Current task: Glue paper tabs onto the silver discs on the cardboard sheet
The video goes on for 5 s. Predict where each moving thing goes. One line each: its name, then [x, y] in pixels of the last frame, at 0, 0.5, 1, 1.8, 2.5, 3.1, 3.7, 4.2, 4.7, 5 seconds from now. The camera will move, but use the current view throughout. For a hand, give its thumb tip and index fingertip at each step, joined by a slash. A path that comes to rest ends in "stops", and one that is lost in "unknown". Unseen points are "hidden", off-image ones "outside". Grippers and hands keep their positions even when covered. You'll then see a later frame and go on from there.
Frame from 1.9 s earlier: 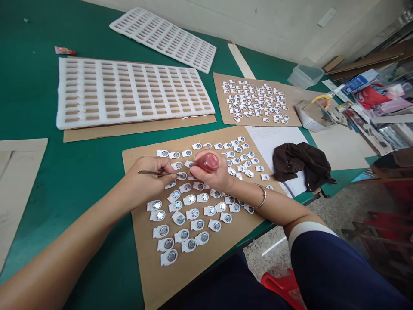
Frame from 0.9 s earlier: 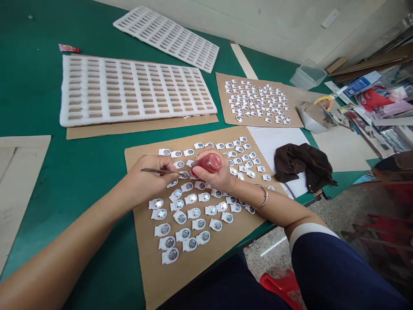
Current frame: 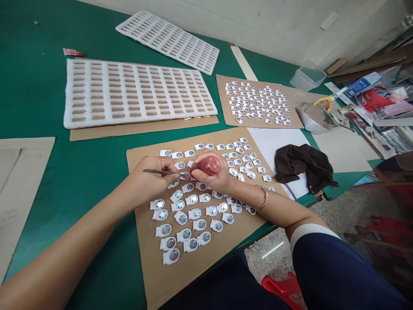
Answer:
red glue squeeze bottle: [206, 166] [206, 166] [213, 145] [219, 151] [204, 166] [200, 173] [200, 173] [201, 172] [201, 170] [201, 168]
metal tweezers: [161, 172] [161, 172] [161, 171] [168, 207] [192, 231] stops
left hand: [183, 176]/[175, 180] [182, 176]/[175, 179] [184, 176]/[175, 177] [186, 199]/[182, 203] [184, 214]/[193, 216] [190, 212]/[195, 217] [189, 212]/[194, 217] [188, 211]/[193, 219] stops
right hand: [191, 173]/[197, 165] [190, 175]/[196, 166] [210, 133]/[207, 142] [211, 140]/[209, 140] [183, 178]/[194, 171] [181, 185]/[189, 175] [182, 185]/[189, 176] [182, 182]/[189, 174] stops

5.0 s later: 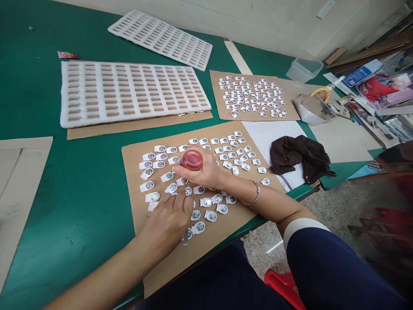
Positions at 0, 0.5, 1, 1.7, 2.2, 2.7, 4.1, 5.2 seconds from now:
red glue squeeze bottle: [191, 160] [193, 159] [195, 161] [199, 154] [218, 140] [215, 173] [210, 177] [209, 179]
metal tweezers: [186, 224] [184, 223] [180, 222] [164, 191] [161, 190] stops
left hand: [179, 204]/[186, 209] [179, 205]/[186, 209] [177, 205]/[183, 211] [180, 187]/[176, 193] stops
right hand: [172, 171]/[181, 164] [173, 169]/[183, 161] [177, 171]/[186, 163] [178, 162]/[190, 159] [206, 136]/[208, 126] [203, 179]/[207, 167] [198, 183]/[202, 171] [196, 186]/[200, 174]

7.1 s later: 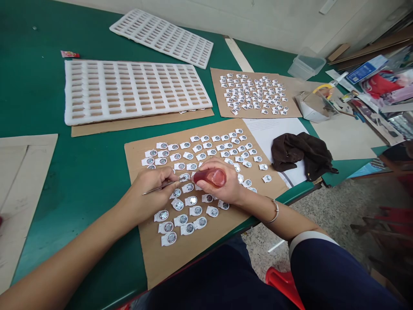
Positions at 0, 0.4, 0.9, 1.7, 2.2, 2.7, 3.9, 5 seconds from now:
red glue squeeze bottle: [209, 177] [208, 177] [214, 169] [231, 141] [235, 145] [245, 151] [257, 139] [183, 137]
metal tweezers: [162, 187] [161, 186] [161, 186] [171, 131] [203, 112] [223, 104] hidden [164, 210]
left hand: [181, 181]/[178, 187] [181, 181]/[177, 186] [181, 182]/[178, 186] [199, 125]/[196, 126] [237, 111]/[224, 116] [255, 112]/[239, 119] unknown
right hand: [197, 185]/[201, 173] [196, 184]/[199, 173] [204, 172]/[207, 164] [238, 136]/[229, 133] [236, 148]/[231, 135] [249, 146]/[232, 144] [265, 142]/[256, 133] [172, 125]/[176, 130]

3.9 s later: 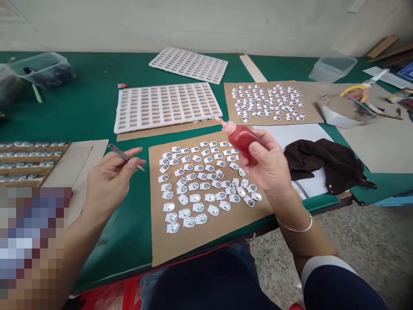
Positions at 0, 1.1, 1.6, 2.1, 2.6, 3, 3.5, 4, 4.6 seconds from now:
red glue squeeze bottle: [244, 140] [186, 139] [182, 144] [180, 153] [189, 142] [201, 125] [201, 124] [187, 133] [176, 152]
metal tweezers: hidden [170, 199] [171, 200] [178, 202] [154, 180] [157, 174] [159, 174] [171, 185] [176, 193]
right hand: [248, 142]/[246, 136] [176, 130]/[183, 134] [167, 147]/[178, 146] [164, 160]/[175, 155] [176, 140]/[185, 138] [188, 113]/[195, 122] [186, 111]/[194, 119] [168, 129]/[181, 131] [161, 162]/[170, 154]

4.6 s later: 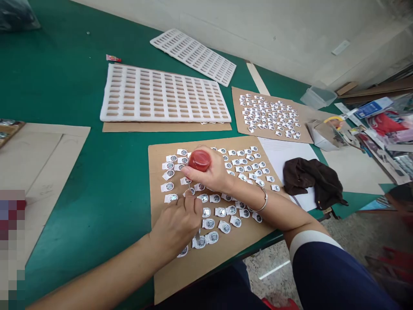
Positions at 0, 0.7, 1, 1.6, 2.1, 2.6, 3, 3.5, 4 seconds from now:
metal tweezers: [191, 210] [197, 223] [197, 223] [198, 222] [197, 222] [197, 222] [196, 223] [195, 222] [180, 207]

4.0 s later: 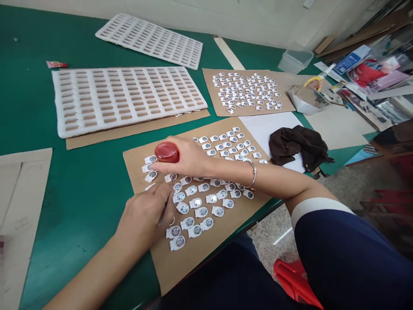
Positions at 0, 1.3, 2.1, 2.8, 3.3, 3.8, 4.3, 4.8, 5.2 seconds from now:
red glue squeeze bottle: [166, 153] [195, 165] [194, 167] [193, 171] [193, 171] [193, 171] stops
metal tweezers: [165, 207] [149, 193] [150, 192] [150, 191] [150, 191] [150, 192] [150, 191] [147, 189] [147, 187]
left hand: [170, 196]/[171, 200] [166, 185]/[163, 190] [166, 185]/[164, 190] [166, 185]/[163, 192] [166, 185]/[162, 193] [166, 185]/[162, 193] [166, 185]/[163, 192] [164, 184]/[162, 188] [164, 185]/[162, 188]
right hand: [151, 169]/[160, 154] [183, 173]/[188, 162] [182, 174]/[187, 165] [181, 178]/[185, 169] [180, 177]/[186, 168] [181, 179]/[186, 169] [181, 179]/[186, 169] [180, 180]/[186, 170] [179, 182]/[185, 171]

